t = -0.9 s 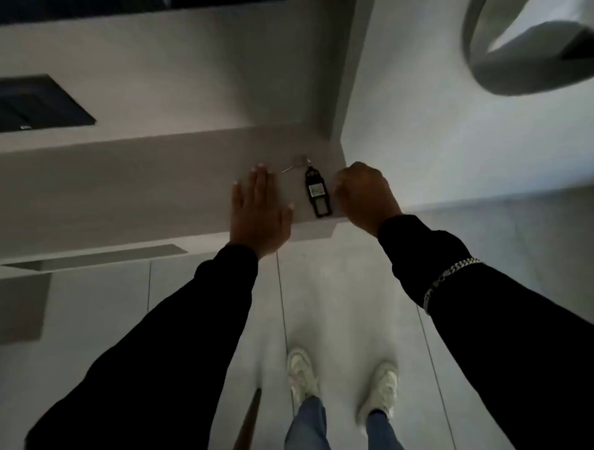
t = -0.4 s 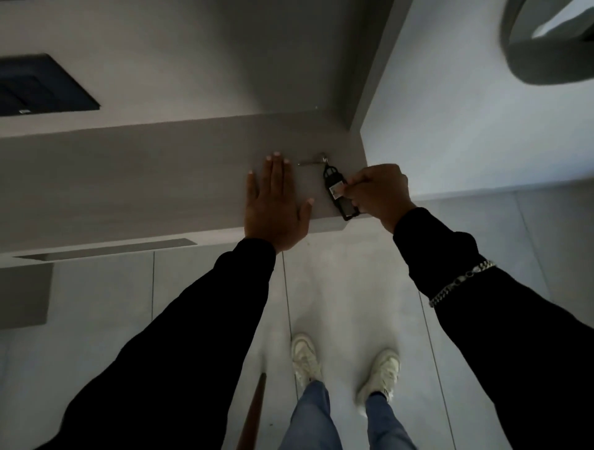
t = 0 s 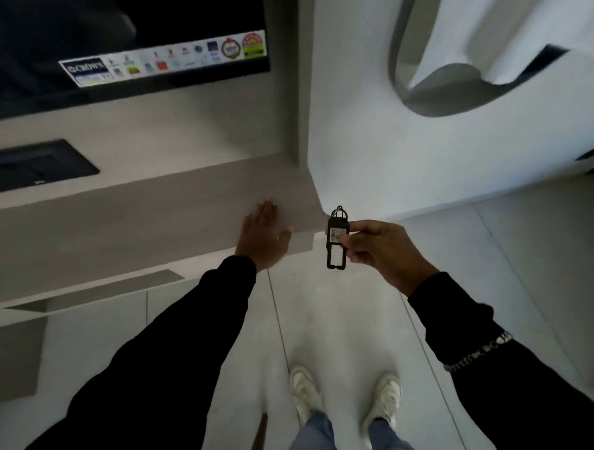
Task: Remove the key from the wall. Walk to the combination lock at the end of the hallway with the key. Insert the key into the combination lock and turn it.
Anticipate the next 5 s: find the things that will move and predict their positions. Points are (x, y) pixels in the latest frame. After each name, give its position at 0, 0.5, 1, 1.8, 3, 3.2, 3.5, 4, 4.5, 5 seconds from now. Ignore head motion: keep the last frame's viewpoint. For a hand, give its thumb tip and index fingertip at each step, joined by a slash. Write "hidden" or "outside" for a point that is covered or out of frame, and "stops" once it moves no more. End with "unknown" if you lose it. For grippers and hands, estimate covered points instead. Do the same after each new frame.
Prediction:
key with black tag keychain: (337, 236) outside outside outside outside outside outside outside outside outside
left hand: (287, 225)/(269, 206) (540, 316)/(521, 264) outside outside outside outside outside outside outside outside
right hand: (340, 239)/(337, 233) outside outside outside outside outside outside outside outside outside

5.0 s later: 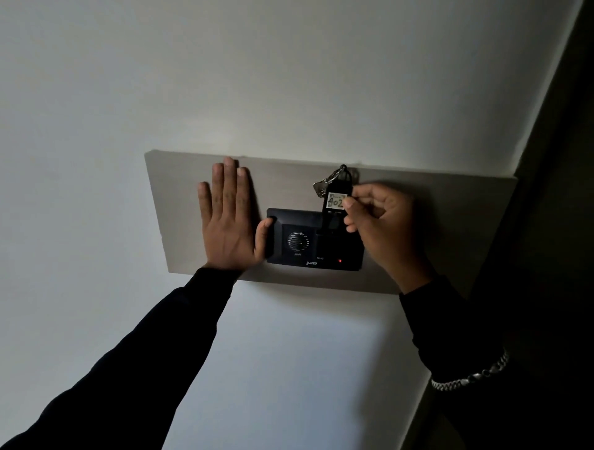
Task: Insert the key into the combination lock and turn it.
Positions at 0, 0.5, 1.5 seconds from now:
key with black tag keychain: (337, 199) (325, 213) (330, 209)
right hand: (347, 198)/(347, 193) (342, 217)/(341, 218) (315, 181)/(327, 182)

